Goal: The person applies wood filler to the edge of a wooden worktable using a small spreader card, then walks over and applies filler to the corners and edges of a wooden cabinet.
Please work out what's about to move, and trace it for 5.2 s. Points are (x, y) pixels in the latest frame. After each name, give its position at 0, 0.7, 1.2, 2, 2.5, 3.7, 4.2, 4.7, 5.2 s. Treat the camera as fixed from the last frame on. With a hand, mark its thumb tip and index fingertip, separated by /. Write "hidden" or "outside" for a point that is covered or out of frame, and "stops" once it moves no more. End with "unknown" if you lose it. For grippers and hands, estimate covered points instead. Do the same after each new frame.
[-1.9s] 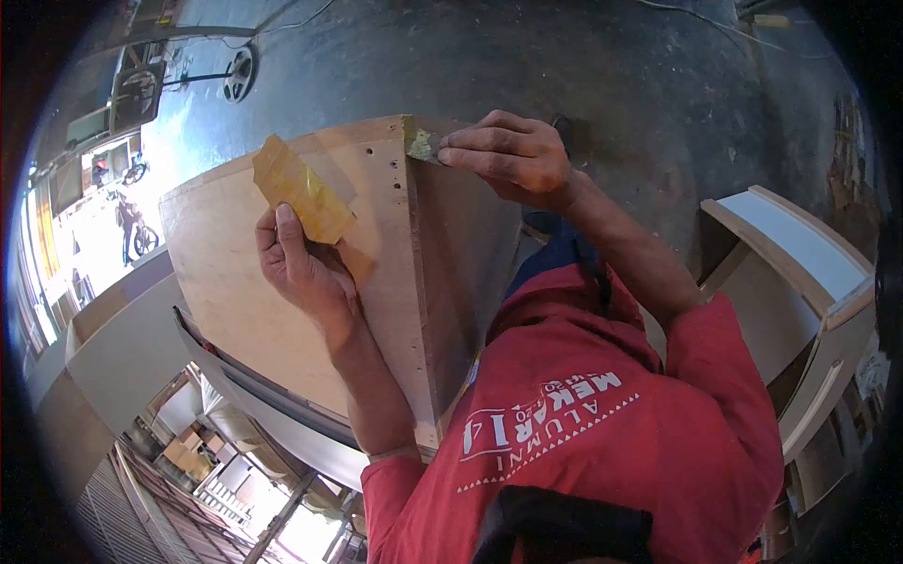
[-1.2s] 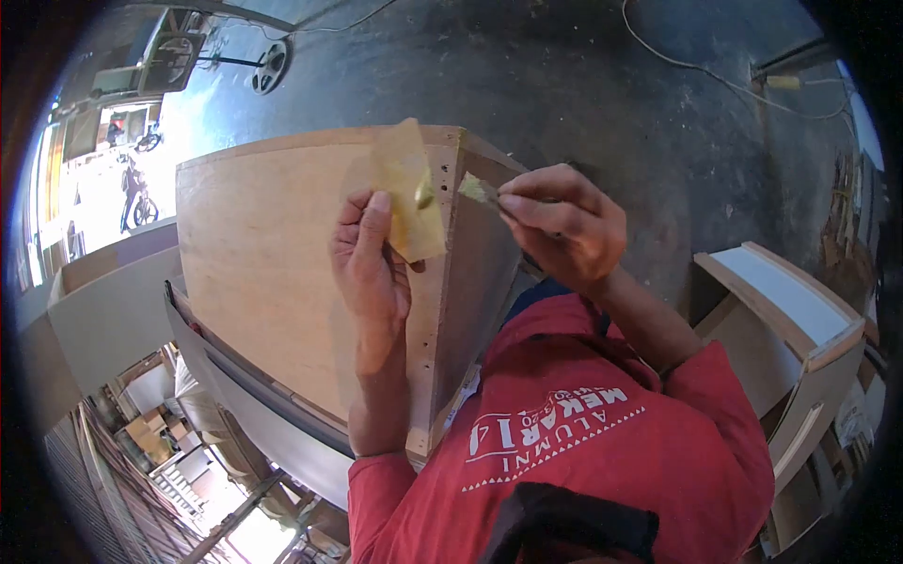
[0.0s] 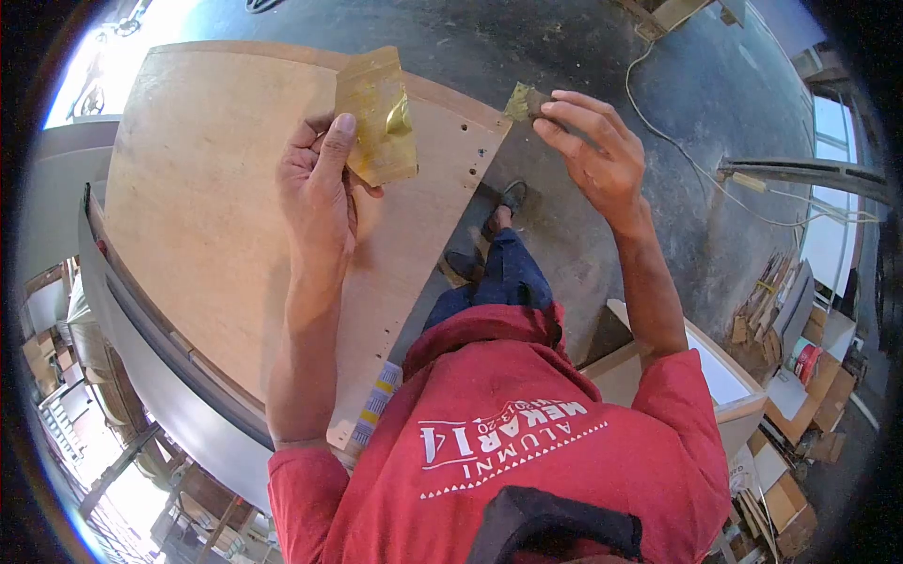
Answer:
yellow palette card with wood filler: (377, 117) (375, 118) (355, 126) (330, 295) (442, 404) (481, 398) (502, 387) (521, 339) (539, 264)
small spreader card: (528, 104) (536, 125) (529, 143) (560, 177) (558, 176) (533, 411) (530, 396) (588, 371) (641, 241)
left hand: (344, 118)/(352, 115) (349, 114)/(358, 116) (339, 121)/(347, 118) (331, 320)/(340, 306) (440, 427)/(431, 410) (465, 417)/(460, 407) (479, 401)/(473, 389) (502, 351)/(499, 343) (529, 271)/(524, 271)
right hand: (553, 137)/(542, 127) (552, 142)/(557, 129) (542, 163)/(549, 159) (572, 186)/(573, 172) (573, 182)/(582, 175) (561, 402)/(559, 420) (564, 385)/(550, 404) (610, 357)/(597, 360) (651, 230)/(647, 228)

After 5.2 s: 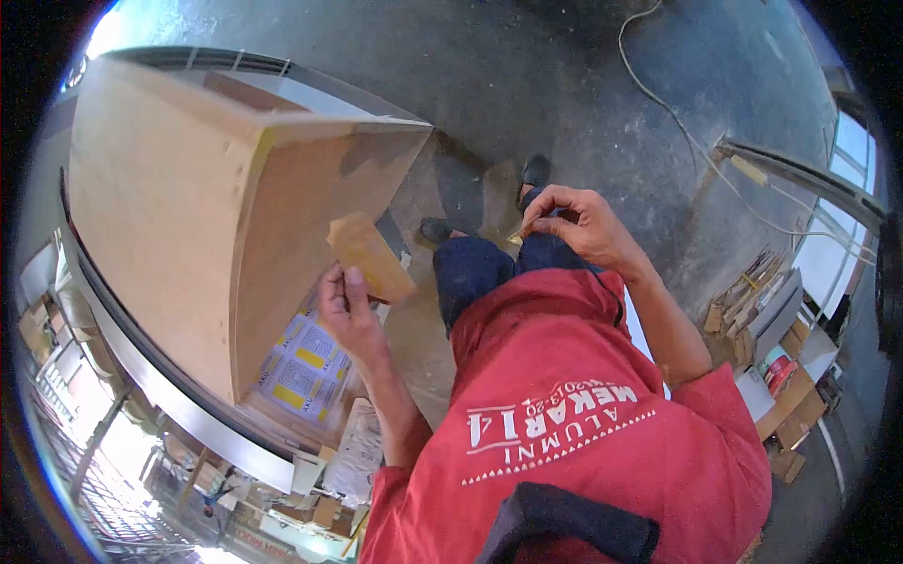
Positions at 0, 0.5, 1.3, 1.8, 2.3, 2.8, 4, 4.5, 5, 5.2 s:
yellow palette card with wood filler: (370, 258) (436, 185) (428, 170) (420, 170) (423, 170) (427, 167) (430, 162) (446, 145) (447, 139) (457, 125)
small spreader card: (516, 237) (493, 144) (428, 147) (433, 143) (445, 132) (444, 131) (450, 131) (451, 143) (456, 143) (471, 141)
left hand: (350, 269)/(354, 264) (427, 184)/(425, 187) (425, 167)/(423, 166) (416, 167)/(413, 166) (420, 169)/(417, 168) (422, 167)/(421, 165) (425, 162)/(424, 161) (440, 143)/(442, 142) (441, 138)/(443, 135) (449, 122)/(451, 119)
right hand: (536, 223)/(530, 219) (502, 141)/(500, 141) (432, 145)/(432, 144) (437, 141)/(435, 141) (448, 132)/(448, 131) (447, 131)/(448, 132) (453, 133)/(454, 132) (459, 148)/(458, 146) (465, 150)/(463, 148) (483, 151)/(477, 146)

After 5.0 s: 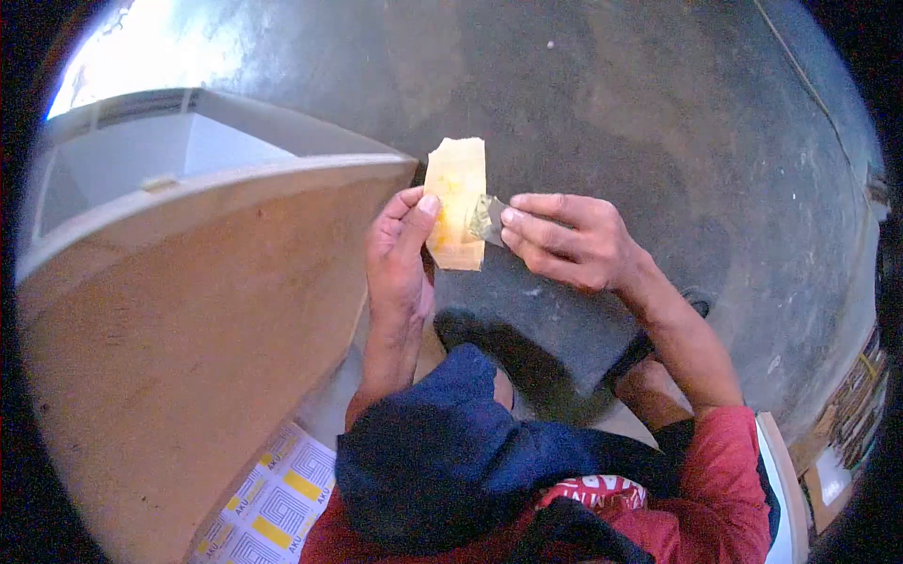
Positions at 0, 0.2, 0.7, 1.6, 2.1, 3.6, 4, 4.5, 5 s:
yellow palette card with wood filler: (456, 203) (471, 136) hidden hidden hidden hidden hidden hidden hidden
small spreader card: (488, 220) (558, 221) hidden hidden hidden hidden hidden hidden hidden
plywood cabinet: (198, 296) (198, 296) (198, 296) hidden (71, 352) hidden hidden hidden hidden
left hand: (431, 200)/(439, 188) (416, 124)/(438, 106) unknown
right hand: (524, 243)/(518, 238) (608, 272)/(588, 251) unknown

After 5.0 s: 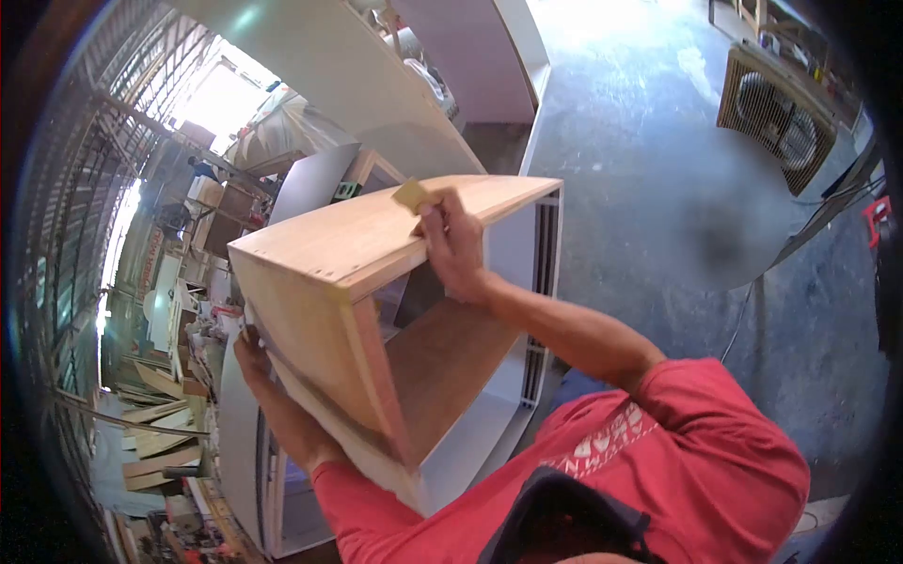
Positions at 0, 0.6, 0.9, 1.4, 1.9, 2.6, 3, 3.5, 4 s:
yellow palette card with wood filler: (232, 326) (297, 249) (357, 177) (442, 126) (448, 124) (465, 119) (461, 124) (518, 208) (578, 232)
small spreader card: (413, 196) (549, 114) (599, 103) (632, 112) (629, 113) (633, 118) (633, 122) (676, 151) (643, 93)
plywood cabinet: (395, 324) (431, 287) (461, 261) (494, 243) (484, 234) (493, 228) (515, 245) stops
left hand: (243, 330)/(250, 332) (291, 236)/(297, 234) (350, 170)/(359, 172) (441, 124)/(447, 127) (443, 122)/(447, 126) (462, 118)/(469, 121) (457, 119)/(463, 122) (503, 203)/(508, 207) (571, 232)/(573, 235)
right hand: (426, 208)/(428, 206) (554, 120)/(546, 123) (604, 106)/(597, 111) (633, 114)/(630, 117) (631, 115)/(627, 117) (633, 119)/(629, 121) (635, 122)/(633, 125) (680, 152)/(679, 153) (648, 95)/(644, 91)

